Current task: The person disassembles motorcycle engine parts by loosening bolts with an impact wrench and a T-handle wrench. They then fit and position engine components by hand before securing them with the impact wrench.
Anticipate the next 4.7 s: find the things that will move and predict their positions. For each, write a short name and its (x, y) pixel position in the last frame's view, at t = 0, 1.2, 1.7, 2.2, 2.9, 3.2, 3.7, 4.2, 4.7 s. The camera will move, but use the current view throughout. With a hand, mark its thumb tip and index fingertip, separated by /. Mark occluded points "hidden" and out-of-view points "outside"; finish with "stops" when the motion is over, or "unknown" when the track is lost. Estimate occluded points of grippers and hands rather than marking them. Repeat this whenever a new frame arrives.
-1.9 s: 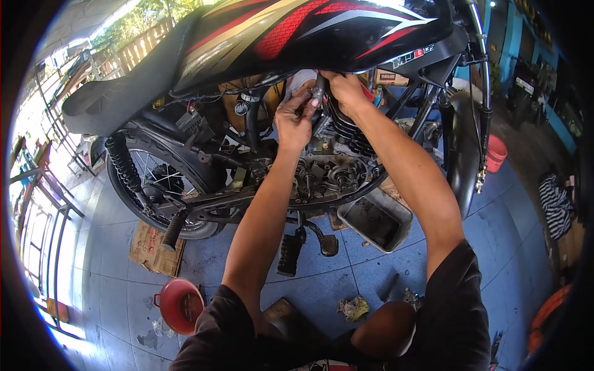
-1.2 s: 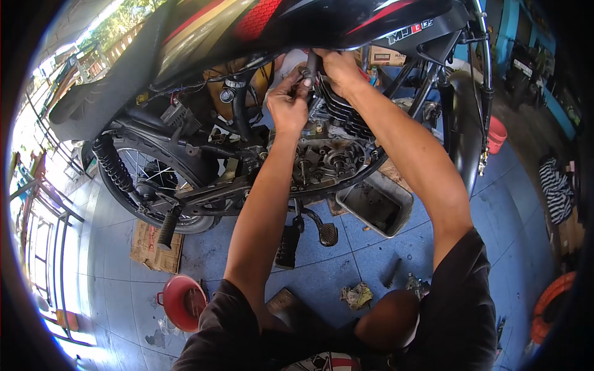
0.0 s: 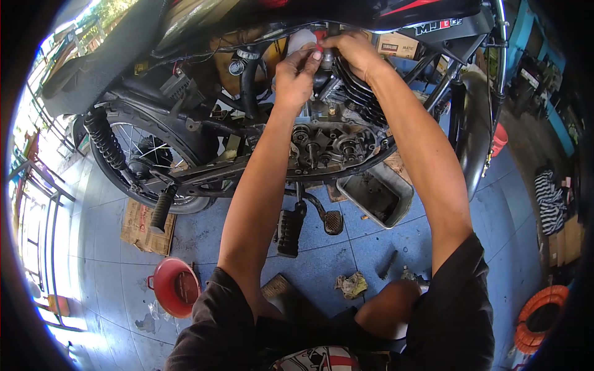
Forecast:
left hand: (319, 55)/(315, 50) (319, 71)/(316, 60) unknown
right hand: (322, 41)/(319, 40) (325, 62)/(325, 55) unknown

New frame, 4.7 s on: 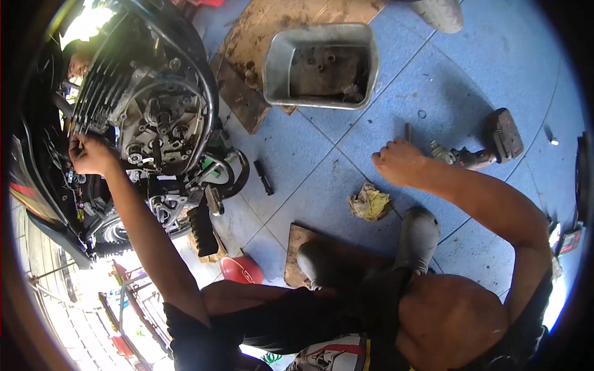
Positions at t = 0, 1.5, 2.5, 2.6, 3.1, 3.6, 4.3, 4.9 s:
long black socket: (408, 134) (408, 134) (390, 150) (375, 151) (53, 176) (68, 168) (321, 190) hidden
left hand: (81, 130)/(79, 130) (80, 134)/(75, 136) (78, 129)/(81, 117) (77, 136)/(79, 125) (83, 124)/(80, 116) (84, 127)/(76, 123) (87, 111)/(83, 114) (74, 134)/(81, 120)
right hand: (388, 169)/(385, 159) (390, 162)/(390, 157) (393, 166)/(389, 136) (372, 171)/(369, 139) (52, 202)/(44, 190) (69, 178)/(63, 175) (324, 197)/(326, 179) (284, 108)/(288, 127)

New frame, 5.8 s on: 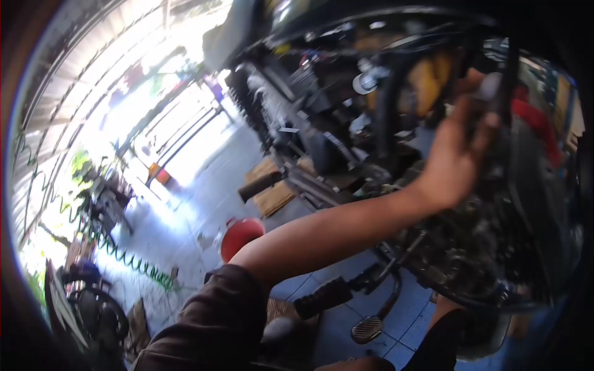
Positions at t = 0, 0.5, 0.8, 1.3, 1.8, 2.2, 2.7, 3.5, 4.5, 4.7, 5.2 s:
metal T-handle wrench: hidden hidden hidden hidden (461, 297) (455, 347) outside hidden (335, 337) (347, 322) (173, 335)
left hand: (495, 114)/(491, 104) (483, 109)/(476, 103) (486, 108)/(478, 116) (484, 118)/(476, 106) (477, 106)/(490, 103) (468, 120)/(478, 103) (476, 129)/(479, 99) (481, 134)/(479, 101) (475, 135)/(480, 97) (476, 134)/(478, 96) (473, 129)/(475, 88)
right hand: (440, 240)/(446, 239) (446, 245)/(452, 244) (452, 249)/(458, 248) (459, 254)/(465, 253) (463, 297)/(469, 297) (420, 368)/(422, 369) outside unknown

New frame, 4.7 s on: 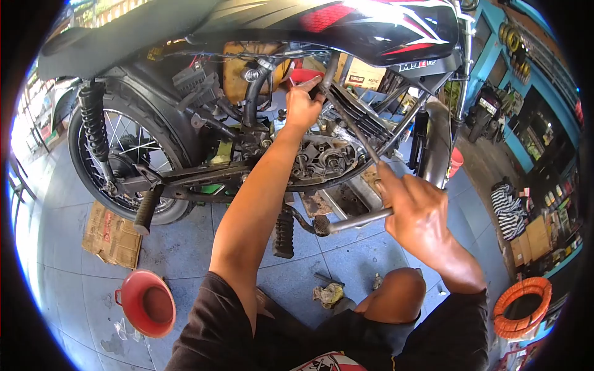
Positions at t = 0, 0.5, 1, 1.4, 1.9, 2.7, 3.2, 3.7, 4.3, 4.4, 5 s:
metal T-handle wrench: (365, 144) (389, 147) (387, 139) (380, 145) (383, 138) (372, 145) (377, 143) (380, 143) (367, 147) (367, 142) (380, 144)
left hand: (321, 95)/(319, 78) (321, 93)/(321, 75) (320, 96)/(319, 76) (321, 95)/(318, 85) (320, 96)/(317, 86) (321, 97)/(317, 87) (320, 98)/(317, 88) (338, 103)/(318, 88) (340, 102)/(320, 88) (335, 108)/(317, 96) (371, 117)/(383, 131)
right hand: (392, 197)/(387, 167) (418, 152)/(375, 144) (447, 164)/(457, 142) (411, 199)/(444, 143) (424, 174)/(442, 147) (425, 190)/(442, 165) (412, 175)/(408, 205) (443, 175)/(397, 190) (387, 203)/(404, 201) (393, 191)/(399, 207) (419, 190)/(443, 169)

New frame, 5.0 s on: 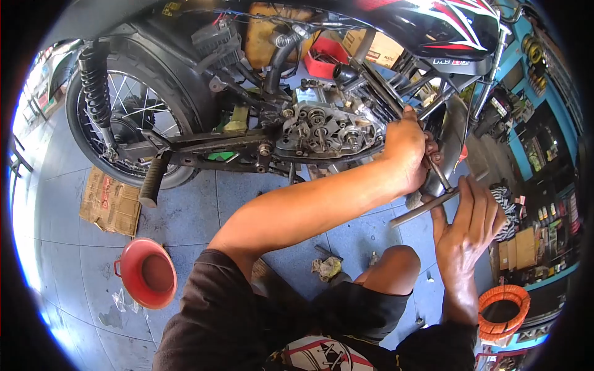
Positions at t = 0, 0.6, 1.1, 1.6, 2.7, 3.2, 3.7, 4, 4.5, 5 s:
metal T-handle wrench: (418, 139) (415, 142) (414, 140) (410, 153) (412, 145) (408, 153) (408, 153) (409, 145) stops
left hand: (409, 109)/(421, 126) (407, 105)/(418, 121) (400, 102)/(412, 118) (399, 106)/(402, 117) (400, 102)/(401, 108) (394, 101)/(394, 106) (388, 100)/(392, 107) (392, 94)/(395, 101) (386, 87)/(396, 91) (383, 90)/(393, 93)
right hand: (448, 192)/(472, 178) (436, 196)/(457, 181) (464, 195)/(494, 164) (417, 192)/(433, 184) (422, 179)/(425, 172) (412, 182)/(419, 177) (402, 193)/(418, 208) (408, 193)/(426, 206) (414, 193)/(418, 205) (416, 193)/(418, 210)

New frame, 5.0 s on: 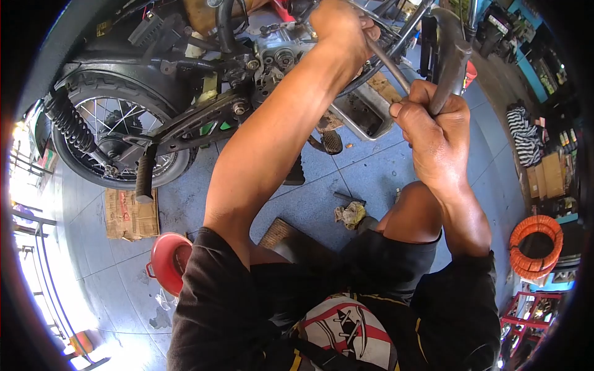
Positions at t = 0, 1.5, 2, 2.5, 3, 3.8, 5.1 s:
metal T-handle wrench: (382, 58) (357, 167) (359, 166) (359, 166) (359, 166) (359, 166) hidden
long black socket: (349, 198) (349, 198) (341, 199) (366, 147) (274, 98) (273, 99) (284, 96)
cordless impact wrench: (421, 197) (421, 197) (421, 197) (421, 197) (419, 196) (417, 208) (338, 144)
left hand: (340, 5)/(352, 4) (296, 81)/(293, 72) (284, 89)/(277, 75) (369, 151)/(354, 145) (271, 80)/(282, 90) (275, 67)/(281, 73) (270, 66)/(275, 68)
right hand: (404, 106)/(412, 128) (378, 181)/(385, 173) (348, 205)/(349, 199) (368, 159)/(370, 152) (408, 177)/(411, 171) (415, 216)/(412, 197) (340, 143)/(332, 122)

